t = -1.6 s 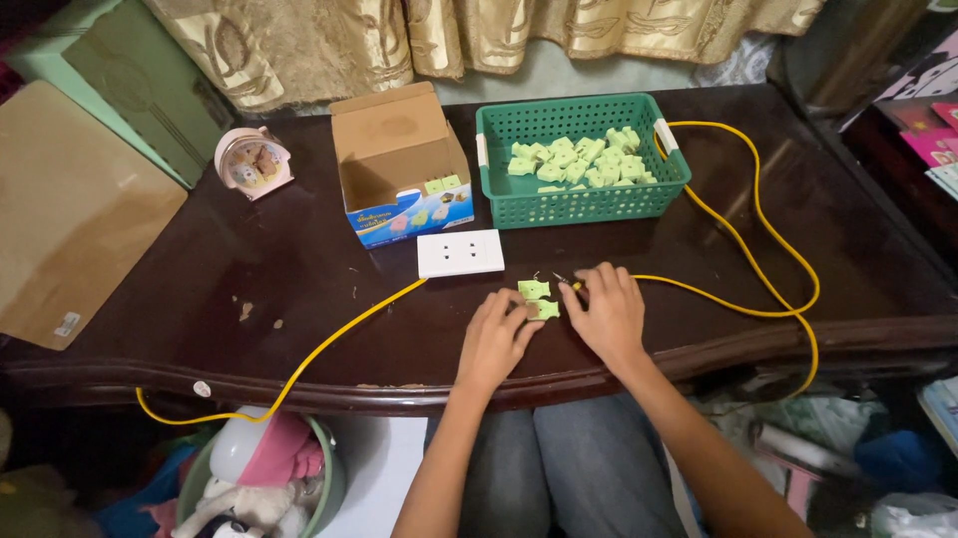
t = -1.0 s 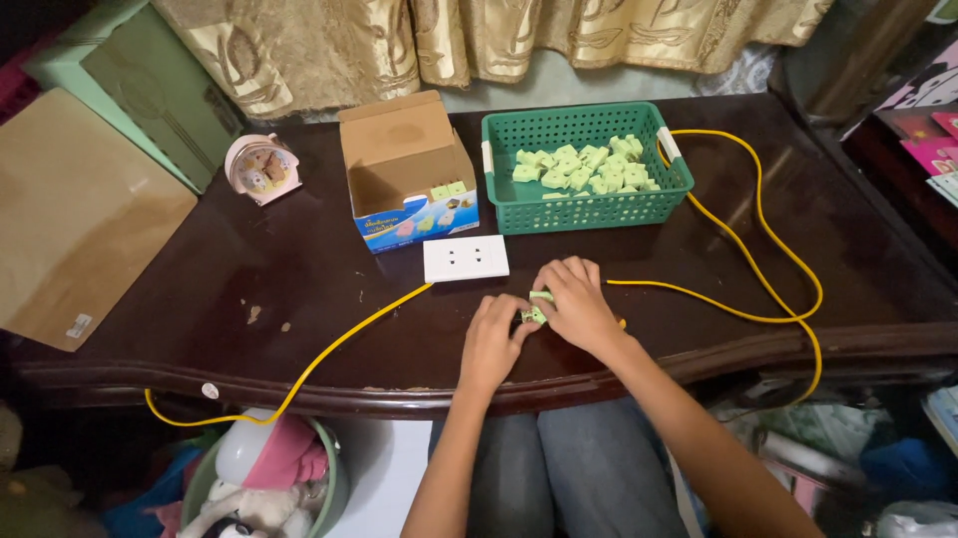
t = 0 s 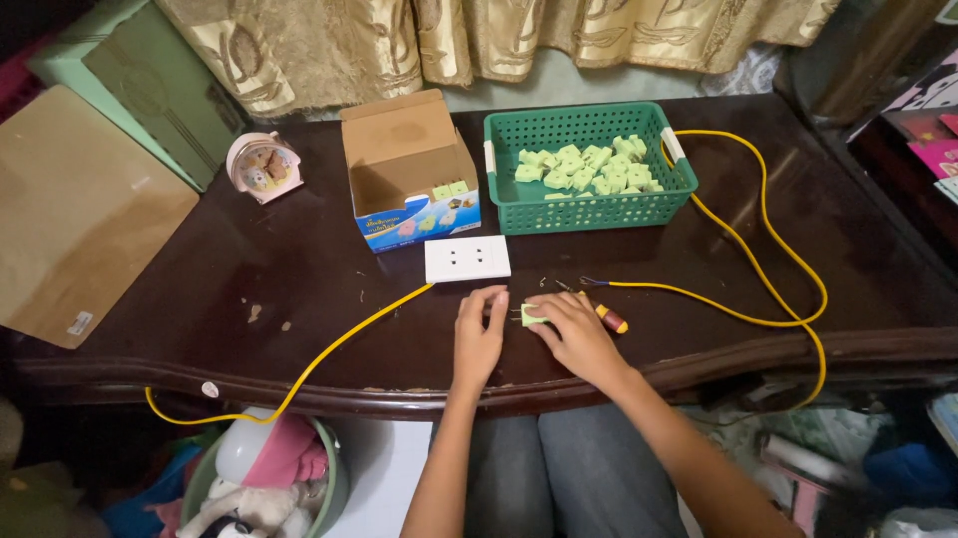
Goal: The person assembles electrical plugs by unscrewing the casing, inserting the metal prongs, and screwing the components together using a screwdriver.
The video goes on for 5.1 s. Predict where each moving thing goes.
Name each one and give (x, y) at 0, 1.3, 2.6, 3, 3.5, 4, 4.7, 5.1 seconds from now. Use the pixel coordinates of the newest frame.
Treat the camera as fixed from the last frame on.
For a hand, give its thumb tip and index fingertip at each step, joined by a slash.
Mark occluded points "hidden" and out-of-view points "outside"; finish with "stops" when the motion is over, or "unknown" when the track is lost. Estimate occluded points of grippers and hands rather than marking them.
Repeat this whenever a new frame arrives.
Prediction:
light green plug with prongs: (534, 314) (545, 290) (511, 298) (519, 292) (524, 287) (525, 287) (495, 267) (492, 267)
left hand: (503, 294)/(505, 285) (530, 305)/(522, 308) (508, 292)/(501, 289) (529, 306)/(508, 284) (534, 306)/(522, 292) (531, 306)/(523, 290) (496, 276)/(495, 269) (489, 275)/(491, 269)
right hand: (530, 328)/(528, 318) (547, 296)/(553, 281) (524, 292)/(513, 285) (529, 289)/(520, 283) (536, 285)/(532, 287) (535, 289)/(533, 291) (545, 272)/(544, 269) (526, 283)/(534, 280)

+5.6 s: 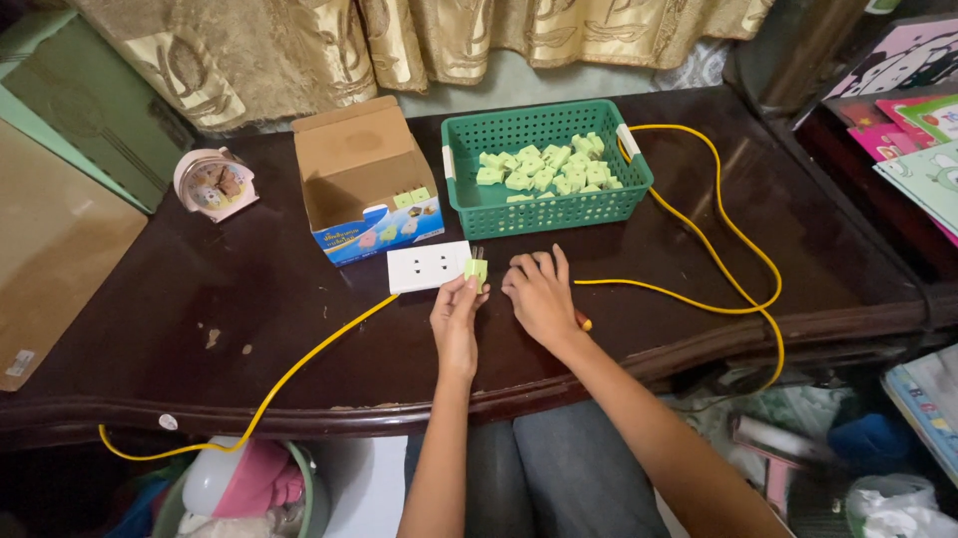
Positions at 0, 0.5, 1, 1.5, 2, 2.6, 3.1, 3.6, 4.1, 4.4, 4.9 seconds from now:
red and yellow screwdriver: (578, 317) (578, 317) (578, 317) (546, 295) (525, 296) stops
left hand: (474, 279)/(474, 274) (478, 281)/(478, 274) (489, 285)/(493, 280) (475, 282)/(479, 278) stops
right hand: (504, 289)/(509, 287) (501, 283)/(508, 284) (495, 280)/(506, 274) (527, 297)/(540, 276) (517, 295)/(516, 288) (507, 311)/(518, 296) (508, 305)/(516, 292) (519, 292)/(514, 301) (509, 310)/(522, 298) (507, 314)/(523, 302) (505, 301)/(512, 301)

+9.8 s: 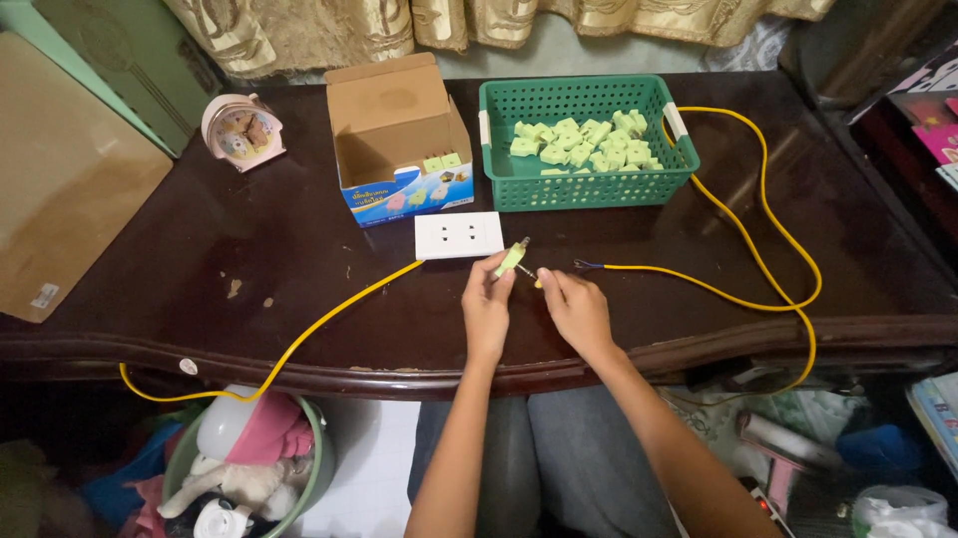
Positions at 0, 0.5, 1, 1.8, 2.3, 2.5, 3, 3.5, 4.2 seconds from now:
red and yellow screwdriver: (539, 284) (539, 293) (551, 306) (554, 311) (547, 309) (551, 308) (562, 320) (566, 338) (572, 333)
light green plug with prongs: (510, 259) (516, 260) (518, 261) (519, 261) (517, 261) (517, 263) (433, 217) (407, 203) (424, 208)
left hand: (509, 269)/(505, 252) (510, 270)/(510, 252) (512, 272)/(512, 254) (514, 272)/(515, 254) (510, 272)/(510, 253) (510, 275)/(511, 256) (436, 225)/(425, 210) (410, 201)/(387, 197) (414, 197)/(402, 198)
right hand: (542, 275)/(543, 291) (532, 286)/(534, 298) (543, 267)/(525, 299) (534, 271)/(527, 297) (538, 274)/(528, 302) (538, 273)/(528, 305) (555, 292)/(544, 301) (557, 315)/(550, 327) (564, 310)/(557, 323)

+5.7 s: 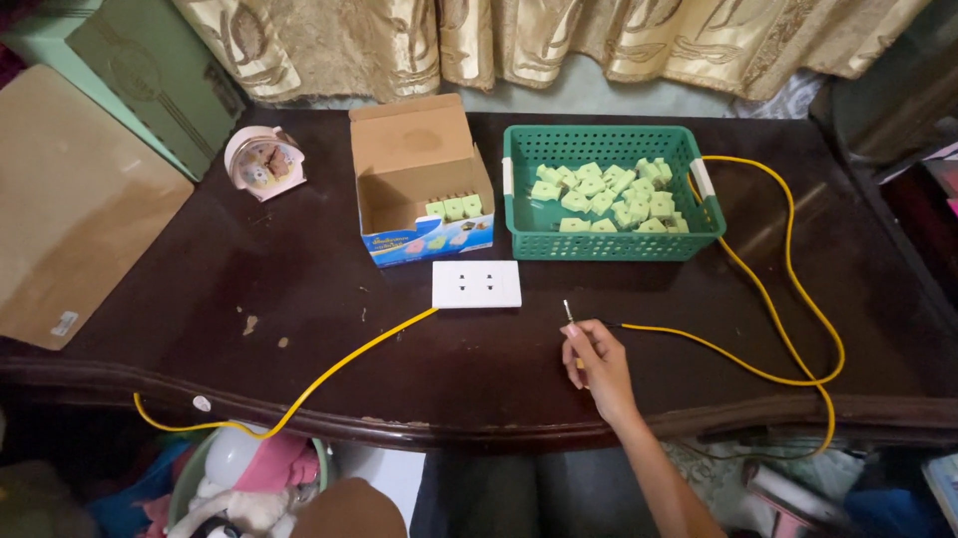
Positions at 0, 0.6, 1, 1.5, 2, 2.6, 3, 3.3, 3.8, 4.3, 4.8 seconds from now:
red and yellow screwdriver: (576, 351) (580, 352) (587, 386) (572, 363) (572, 369) (580, 364) (577, 348) (578, 330) (578, 323) (564, 319) (558, 318)
light green plug with prongs: (575, 226) (575, 226) (575, 226) (578, 237) (579, 214) (530, 364) (536, 373) (537, 358) stops
left hand: (423, 336)/(430, 320) (570, 274)/(569, 256) (617, 268)/(614, 250) (562, 233)/(579, 233) (570, 229)/(578, 200) (534, 355)/(539, 334) (540, 363)/(541, 337) (543, 353)/(534, 324) (539, 362)/(531, 334) stops
right hand: (574, 327)/(562, 332) (574, 326)/(564, 332) (595, 338)/(612, 329) (566, 346)/(562, 358) (566, 343)/(562, 355) (579, 334)/(559, 339) (580, 342)/(571, 316) (571, 338)/(578, 308) (584, 309)/(592, 294) (564, 306)/(568, 289) (562, 306)/(562, 282)

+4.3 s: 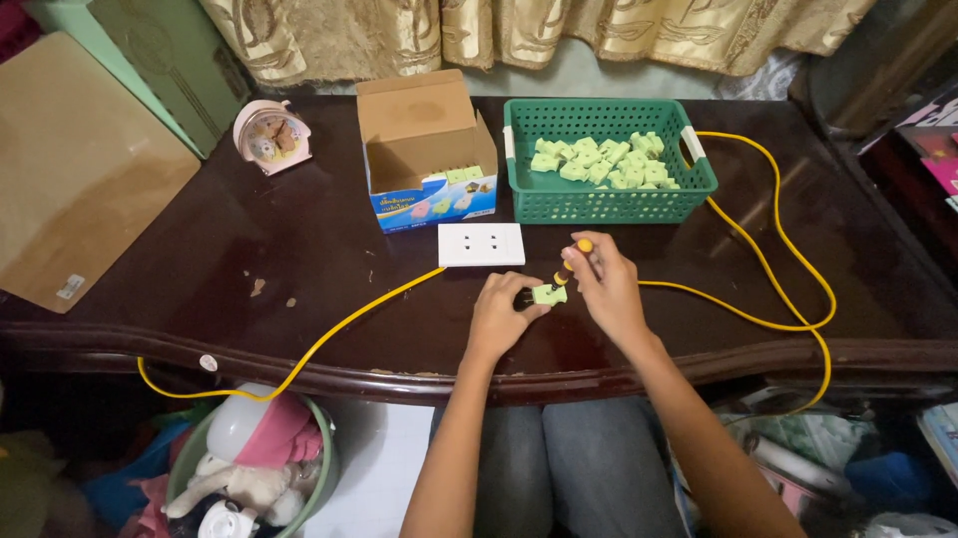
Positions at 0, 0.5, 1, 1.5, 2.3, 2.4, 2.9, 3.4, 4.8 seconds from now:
red and yellow screwdriver: (570, 265) (565, 264) (558, 266) (558, 264) (554, 265) (558, 265) (549, 267) stops
right hand: (570, 252)/(573, 239) (568, 253)/(567, 233) (560, 255)/(551, 232) (556, 251)/(571, 242) (550, 249)/(552, 228) (550, 252)/(565, 240) (555, 246)/(538, 235) (549, 246)/(557, 242) (548, 243)/(526, 233)

